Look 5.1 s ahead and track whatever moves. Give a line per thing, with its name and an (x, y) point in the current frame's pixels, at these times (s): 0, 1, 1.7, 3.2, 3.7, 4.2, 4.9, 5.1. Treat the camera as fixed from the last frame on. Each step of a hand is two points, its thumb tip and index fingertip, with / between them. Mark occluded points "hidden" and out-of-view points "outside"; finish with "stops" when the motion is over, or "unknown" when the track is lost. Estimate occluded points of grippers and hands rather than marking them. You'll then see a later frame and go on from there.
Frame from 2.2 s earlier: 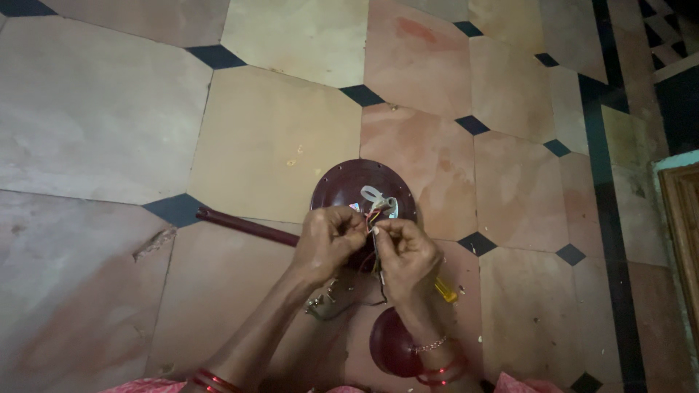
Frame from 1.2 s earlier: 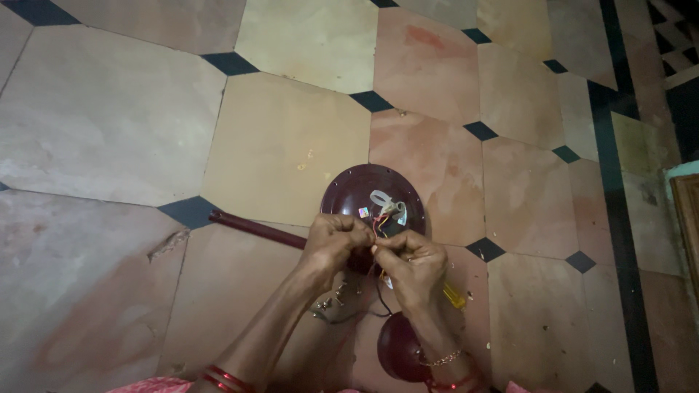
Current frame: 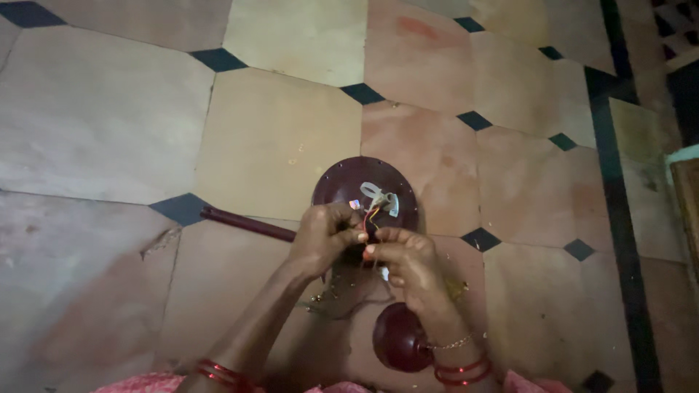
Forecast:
white cylindrical capacitor: (386, 274) hidden hidden (390, 274) (396, 274) (395, 279) (390, 287) (385, 296)
red and yellow fan motor wires: (369, 222) (374, 221) (372, 218) (374, 223) (375, 221) (370, 226) (368, 228) (362, 235)
short black wire: (382, 299) (386, 297) (370, 291) hidden hidden hidden hidden hidden
red and green twisted cable: (336, 314) (342, 317) (326, 327) (321, 326) (309, 329) (332, 318) (345, 330) (337, 337)
left hand: (363, 235)/(358, 233) (373, 229)/(370, 239) (366, 224)/(365, 229) (362, 226)/(357, 232) (373, 227)/(366, 233) (364, 222)/(361, 229) (366, 256)/(364, 252) (362, 272)/(363, 266)
right hand: (372, 250)/(375, 236) (386, 239)/(390, 237) (379, 245)/(370, 238) (385, 227)/(390, 221) (388, 229)/(391, 224) (388, 239)/(389, 233) (386, 263)/(383, 258) (385, 274)/(383, 271)

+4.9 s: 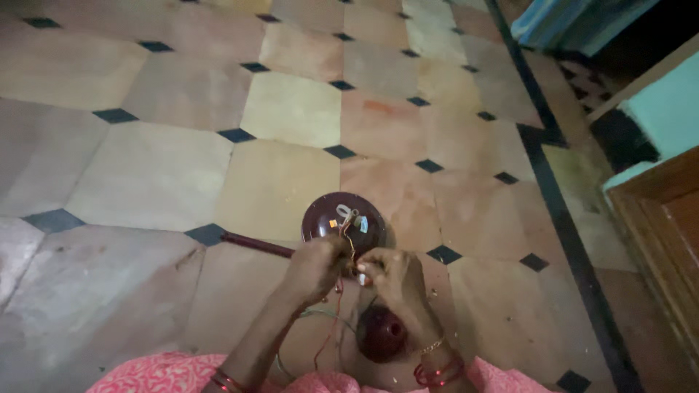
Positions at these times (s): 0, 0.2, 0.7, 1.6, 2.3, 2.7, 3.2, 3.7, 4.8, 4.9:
short black wire: hidden hidden (380, 288) hidden (412, 268) (412, 268) (412, 268) (412, 268) hidden hidden
left hand: (346, 261)/(345, 258) (346, 278)/(348, 274) (353, 263)/(352, 253) (308, 246)/(307, 239) (342, 239)/(345, 240) (342, 238)/(344, 239) (347, 240)/(347, 231) (350, 238)/(350, 235) (346, 230)/(348, 231) (346, 231)/(348, 232)
right hand: (364, 265)/(361, 263) (364, 276)/(362, 274) (379, 252)/(378, 248) (377, 245)/(377, 242) (361, 238)/(359, 233) (353, 238)/(351, 234) (355, 229)/(347, 222) (358, 229)/(357, 223) stops

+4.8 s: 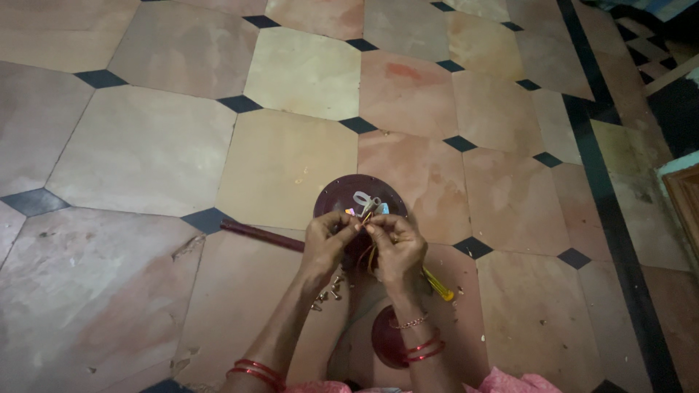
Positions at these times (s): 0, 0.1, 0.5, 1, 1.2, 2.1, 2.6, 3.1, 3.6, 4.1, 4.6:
left hand: (358, 225)/(360, 226) (358, 226)/(360, 226) (358, 224)/(357, 227) (355, 226)/(354, 234) (349, 225)/(354, 232) (349, 225)/(351, 212) (356, 233)/(359, 221) (357, 226)/(349, 226) (359, 235)/(355, 223) (354, 234)/(360, 226) (352, 223)/(357, 231)

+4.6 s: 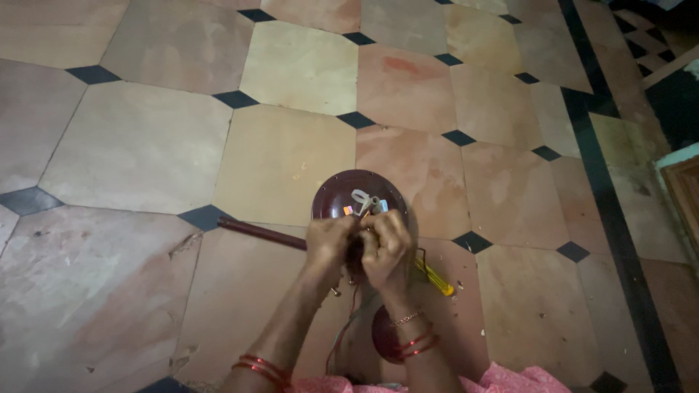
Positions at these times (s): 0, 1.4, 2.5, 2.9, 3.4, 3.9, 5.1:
left hand: (351, 220)/(356, 228) (360, 240)/(364, 230) (362, 225)/(364, 223) (358, 227)/(367, 222) (354, 235)/(365, 227) (355, 239)/(368, 227) (352, 230)/(354, 234)

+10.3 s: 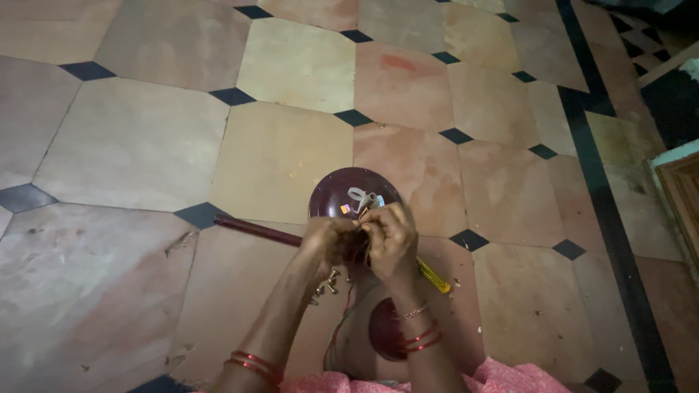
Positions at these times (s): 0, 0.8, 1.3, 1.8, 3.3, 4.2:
left hand: (353, 224)/(351, 231) (356, 214)/(351, 219) (356, 210)/(355, 221) (366, 210)/(361, 220) (353, 215)/(349, 220) (360, 208)/(357, 225)

